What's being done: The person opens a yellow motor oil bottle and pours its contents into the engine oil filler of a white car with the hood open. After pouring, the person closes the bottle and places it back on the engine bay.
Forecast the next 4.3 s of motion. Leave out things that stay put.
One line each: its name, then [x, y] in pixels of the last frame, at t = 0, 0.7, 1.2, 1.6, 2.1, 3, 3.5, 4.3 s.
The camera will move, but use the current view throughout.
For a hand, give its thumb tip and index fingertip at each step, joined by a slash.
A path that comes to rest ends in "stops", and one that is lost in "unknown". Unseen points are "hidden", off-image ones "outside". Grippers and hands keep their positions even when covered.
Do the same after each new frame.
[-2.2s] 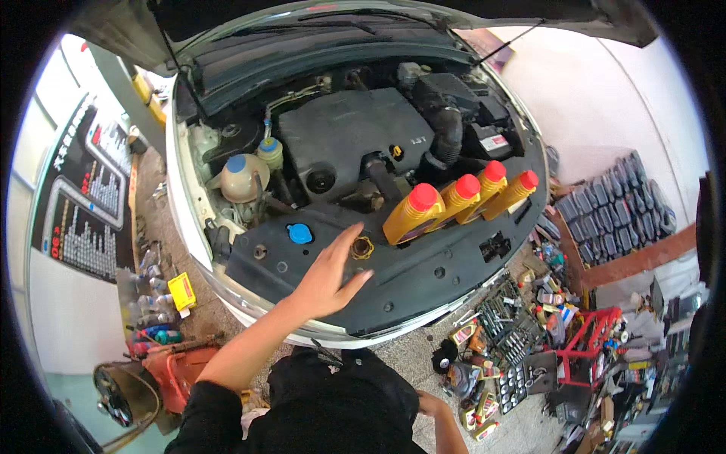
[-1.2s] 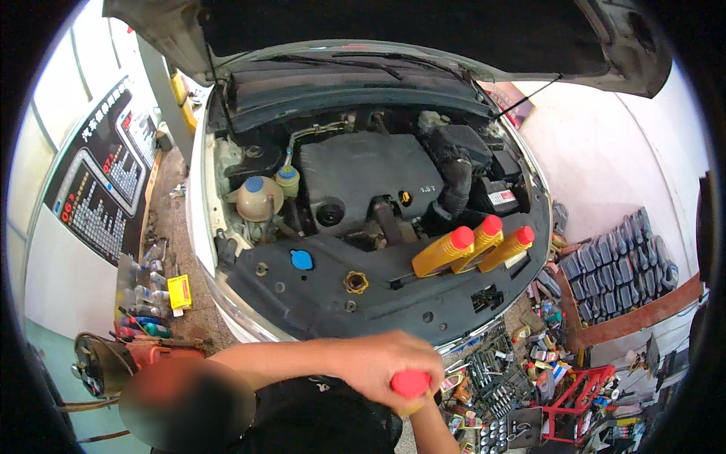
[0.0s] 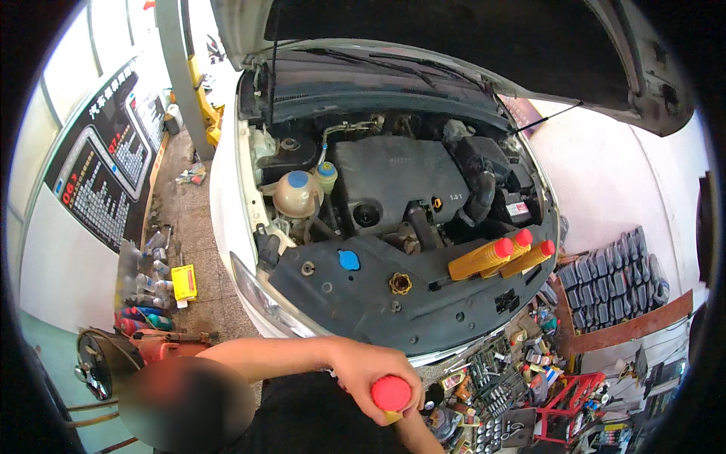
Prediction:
yellow motor oil bottle: [391, 417] [395, 400] [388, 385] [366, 364] [383, 385] [374, 366] [373, 361] [378, 365]
red bottle cap: [390, 393] [407, 368] [402, 357] [378, 319] [404, 357] [395, 330] [385, 325] [388, 332]
left hand: [380, 426]/[408, 408] [419, 387]/[420, 372] [404, 383]/[405, 368] [390, 333]/[385, 326] [404, 371]/[401, 362] [402, 345]/[398, 332] [398, 335]/[393, 328] [399, 348]/[393, 340]
right hand: [402, 353]/[378, 344] [393, 363]/[371, 355] [367, 357]/[345, 353] [381, 357]/[355, 356] [371, 357]/[348, 357] [378, 354]/[353, 353] stops

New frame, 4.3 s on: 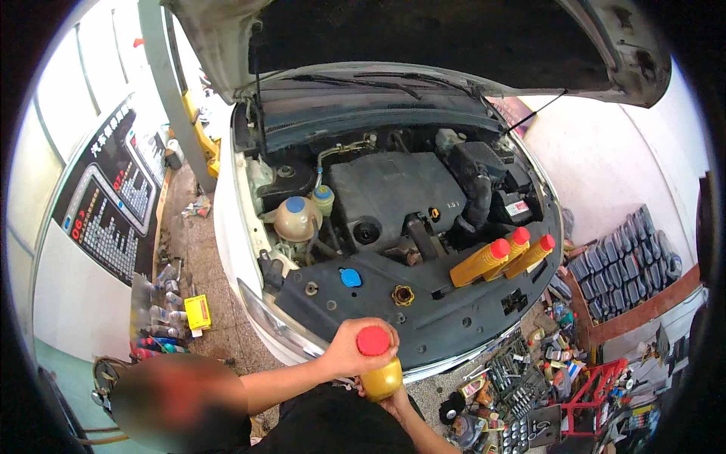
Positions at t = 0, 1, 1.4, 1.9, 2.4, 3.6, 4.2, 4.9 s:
yellow motor oil bottle: [381, 377] [376, 354] [366, 393] [355, 333] [382, 366] [379, 385] [377, 378] [380, 390]
red bottle cap: [373, 340] [395, 342] [388, 412] [422, 321] [421, 308] stops
silver foil bottle seal: hidden hidden hidden [347, 317] [371, 363] [373, 355] [373, 350] [377, 364]
left hand: [395, 358]/[389, 350] [390, 371]/[381, 338] [361, 412]/[399, 389] [359, 358]/[353, 320] [368, 381]/[384, 342] [381, 356]/[384, 364] [375, 346]/[381, 352] [384, 362]/[390, 369]
right hand: [389, 364]/[363, 369] [381, 334]/[403, 336] [368, 414]/[390, 388] [416, 324]/[429, 312] [386, 330]/[362, 339] [369, 365]/[352, 368] [374, 358]/[356, 358] [368, 360]/[348, 365]

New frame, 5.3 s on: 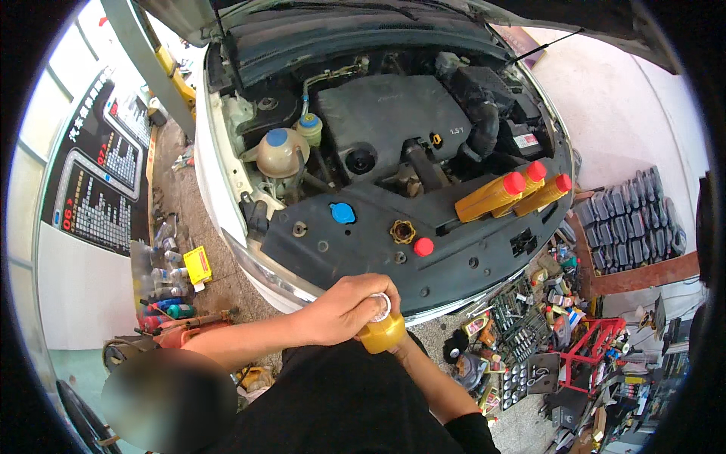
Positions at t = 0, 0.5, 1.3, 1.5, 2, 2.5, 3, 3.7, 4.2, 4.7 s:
yellow motor oil bottle: [382, 330] [381, 315] [370, 300] [371, 298] [374, 306] [366, 315] [377, 325] [378, 339] [367, 322] [402, 272]
silver foil bottle seal: [379, 306] [388, 283] [375, 275] [371, 273] [373, 272] [362, 290] [365, 298] [360, 308] [290, 274] [249, 251]
left hand: [379, 301]/[389, 307] [381, 275]/[393, 283] [367, 255]/[386, 253] [375, 283]/[378, 266] [379, 291]/[384, 278] [370, 303]/[370, 297] [371, 319]/[367, 312] [363, 333]/[360, 327] [364, 232]/[361, 253] [236, 241]/[248, 242]
right hand: [376, 299]/[355, 298] [390, 293]/[374, 282] [345, 313]/[377, 257] [349, 317]/[376, 262] [352, 322]/[377, 266] [355, 337]/[366, 277] [370, 350]/[365, 291] [375, 364]/[364, 306] [355, 348]/[368, 281] [383, 310]/[411, 238]

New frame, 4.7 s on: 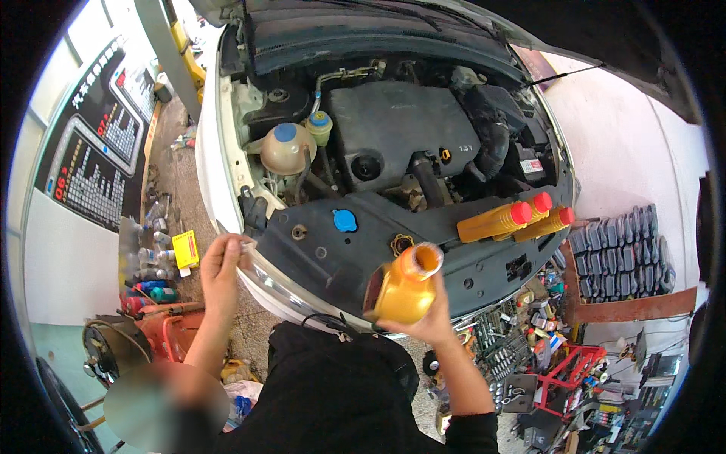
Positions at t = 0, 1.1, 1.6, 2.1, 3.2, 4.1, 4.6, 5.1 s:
yellow motor oil bottle: [403, 289] [413, 170] [401, 178] [396, 181] [390, 181] [393, 182] [393, 176] [395, 177]
left hand: [233, 239]/[246, 242] [247, 270]/[248, 257] [275, 261]/[275, 248] [275, 264]/[277, 252] [274, 265]/[276, 254] [288, 253]/[290, 238] [398, 178]/[387, 188] [401, 178]/[385, 192]
right hand: [380, 326]/[415, 255] [402, 184]/[423, 145] [396, 197]/[413, 157] [391, 200]/[405, 163] [386, 199]/[399, 166] [391, 198]/[401, 165] [393, 202]/[403, 166] [397, 204]/[404, 167]

